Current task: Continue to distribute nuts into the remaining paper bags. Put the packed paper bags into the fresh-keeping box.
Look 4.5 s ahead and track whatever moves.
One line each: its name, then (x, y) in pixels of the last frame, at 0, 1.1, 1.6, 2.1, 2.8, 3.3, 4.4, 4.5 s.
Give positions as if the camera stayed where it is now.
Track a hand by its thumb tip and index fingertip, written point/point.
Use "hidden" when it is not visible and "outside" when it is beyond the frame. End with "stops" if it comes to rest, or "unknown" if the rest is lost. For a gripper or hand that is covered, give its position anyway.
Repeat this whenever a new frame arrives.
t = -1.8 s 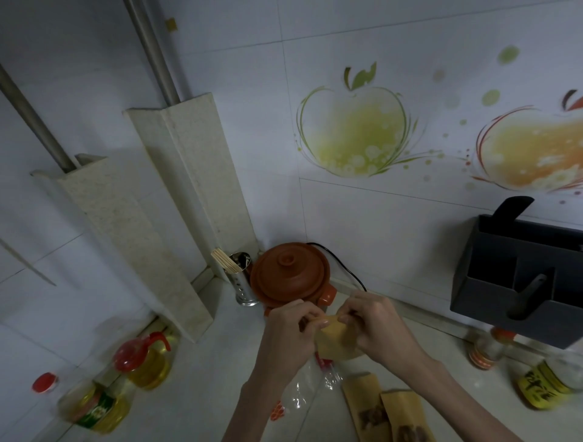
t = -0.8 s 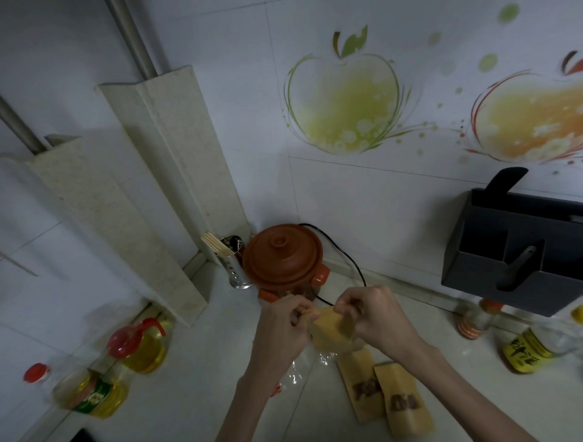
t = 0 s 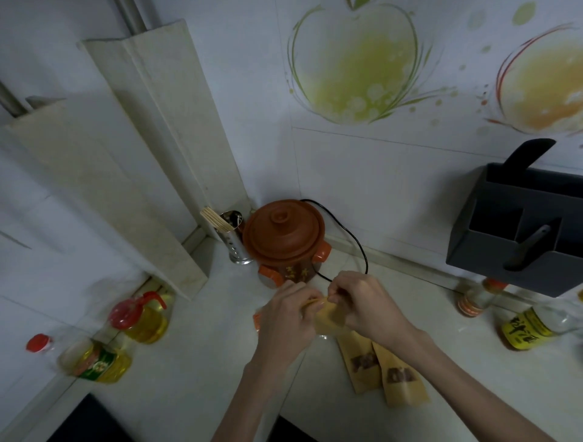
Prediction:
kraft paper bag: (330, 318) (451, 350) (456, 368) stops
kraft paper bag with window: (401, 374) (401, 374) (401, 374) (402, 372) (364, 293) (363, 261) (358, 282) (353, 286)
left hand: (319, 302)/(320, 302) (346, 354)/(354, 349) (339, 363)/(352, 358) (341, 363)/(354, 359) (352, 270)/(355, 264) (347, 247)/(348, 247) (338, 259)/(334, 260) (337, 262)/(335, 265)
right hand: (338, 298)/(334, 300) (454, 355)/(461, 345) (411, 355)/(400, 332) (398, 350)/(395, 345) (357, 289)/(356, 272) (385, 248)/(371, 250) (383, 263)/(369, 261) (373, 265)/(364, 265)

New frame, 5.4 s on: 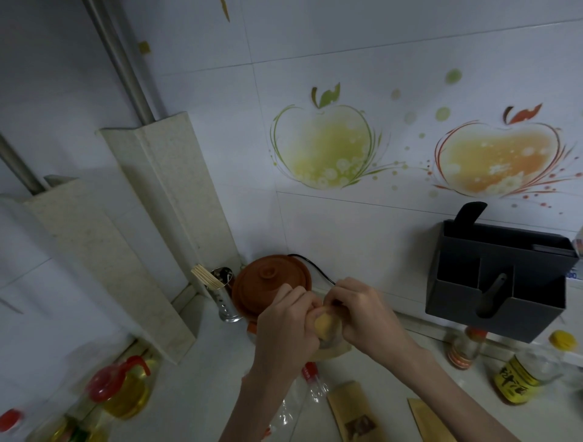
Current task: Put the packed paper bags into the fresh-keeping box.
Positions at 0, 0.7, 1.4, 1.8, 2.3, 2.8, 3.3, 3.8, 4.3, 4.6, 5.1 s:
kraft paper bag with window: (329, 334) (334, 335) (345, 343) (365, 411) (436, 408) (426, 389) stops
kraft paper bag with window: (357, 417) (357, 417) (357, 417) (357, 417) (357, 417) (357, 417) (357, 423) (363, 436) (355, 378) (344, 359) (337, 334)
left hand: (318, 304)/(317, 313) (310, 308)/(312, 313) (315, 311)/(320, 312) (332, 377)/(335, 366) (325, 406)/(335, 396) (322, 409)/(332, 400) (307, 418)/(318, 410) (311, 411)/(324, 403) (346, 369)/(348, 351) (339, 341)/(343, 329) (327, 310)/(326, 308)
right hand: (343, 318)/(330, 313) (343, 305)/(344, 309) (350, 302)/(346, 303) (361, 402)/(360, 386) (431, 409)/(450, 393) (404, 439)/(396, 433) (358, 403)/(346, 374) (361, 411)/(361, 405) (356, 363)/(355, 363) (349, 355)/(345, 338) (350, 312)/(342, 309)

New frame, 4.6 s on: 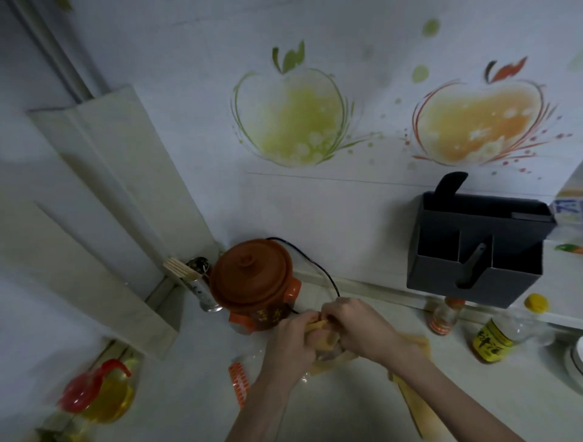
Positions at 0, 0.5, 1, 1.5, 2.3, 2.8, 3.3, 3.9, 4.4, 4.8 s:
kraft paper bag with window: (327, 347) (316, 329) (302, 321) (299, 316) (309, 347) (304, 347) (317, 361) (333, 379) (383, 400) (395, 384)
left hand: (321, 327)/(324, 315) (306, 300)/(304, 299) (278, 284)/(280, 283) (267, 293)/(269, 289) (284, 316)/(286, 311) (292, 321)/(289, 326) (294, 333)/(297, 335) (309, 363)/(312, 367) (321, 390)/(326, 388) (309, 416)/(319, 419)
right hand: (332, 341)/(327, 325) (330, 300)/(321, 298) (321, 274)/(321, 279) (315, 275)/(320, 282) (308, 308)/(304, 311) (312, 330)/(303, 329) (324, 326)/(313, 330) (337, 356)/(346, 360) (379, 409)/(384, 396) (412, 398)/(416, 386)

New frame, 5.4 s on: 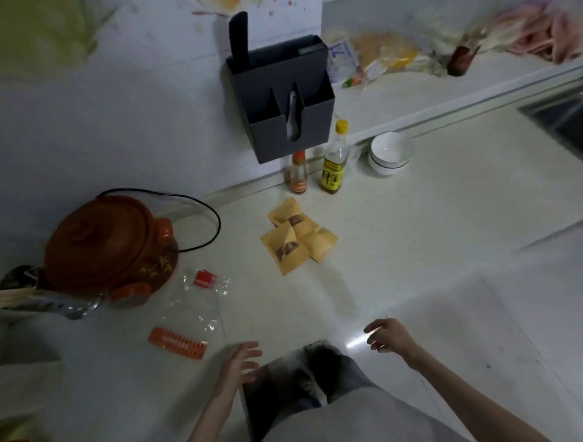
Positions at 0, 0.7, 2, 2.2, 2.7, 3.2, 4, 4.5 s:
left hand: (249, 349)/(259, 348) (333, 370)/(338, 376) (572, 284)/(578, 293) outside outside outside outside outside
right hand: (379, 343)/(368, 338) outside outside outside outside outside outside outside

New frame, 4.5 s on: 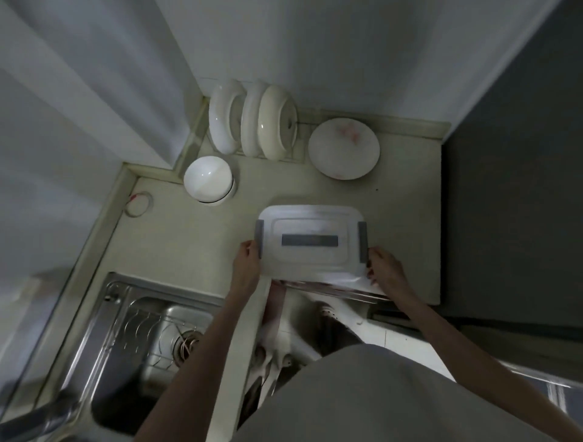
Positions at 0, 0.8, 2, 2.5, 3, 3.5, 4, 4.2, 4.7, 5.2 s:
clear plastic box with gray latches: (312, 252) (262, 354) outside hidden hidden hidden hidden hidden hidden hidden
white box lid with gray handle: (311, 242) (244, 344) hidden hidden hidden hidden hidden hidden hidden hidden
left hand: (254, 241)/(260, 247) (193, 395)/(202, 399) unknown
right hand: (372, 253)/(362, 259) (274, 292)/(282, 300) unknown

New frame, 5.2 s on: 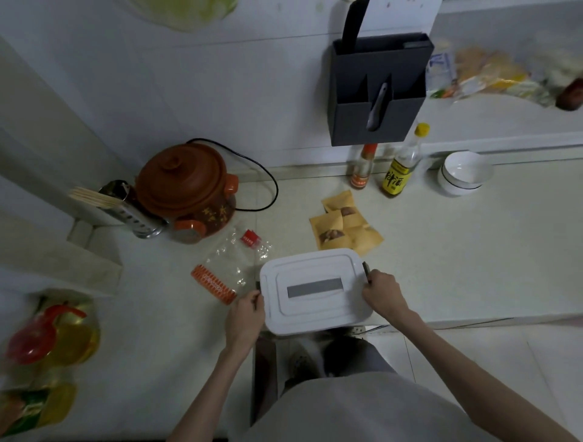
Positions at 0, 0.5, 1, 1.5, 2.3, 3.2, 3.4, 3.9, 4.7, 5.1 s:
kraft paper bag: (364, 240) (364, 240) (364, 240) (364, 240) (364, 240) (364, 240) (364, 240) (364, 240) (364, 240) (351, 225)
kraft paper bag with window: (344, 210) (344, 210) (344, 210) (344, 210) (344, 210) (336, 203) (335, 196) (337, 245) (326, 258) (329, 255)
kraft paper bag with window: (330, 231) (330, 231) (330, 231) (330, 231) (331, 232) (324, 237) (313, 229) (298, 266) (301, 260) (298, 257)
white box lid with gray handle: (315, 291) (337, 256) (446, 258) (450, 266) stops
left hand: (260, 296)/(265, 298) (288, 248)/(292, 252) (416, 249)/(420, 243) (421, 261)/(425, 256) (330, 234)/(320, 237) (334, 231)/(309, 225) (318, 223)/(300, 214) (302, 260)/(289, 237) (300, 256)/(296, 235) (278, 248)/(272, 224)
right hand: (370, 285)/(369, 286) (397, 263)/(397, 272) (498, 269)/(498, 271) (496, 266)/(497, 254) (364, 209)/(364, 210) (341, 211)/(347, 209) (341, 201)/(341, 197) (346, 252)/(348, 241) (340, 257)/(338, 243) (368, 224)/(355, 220)

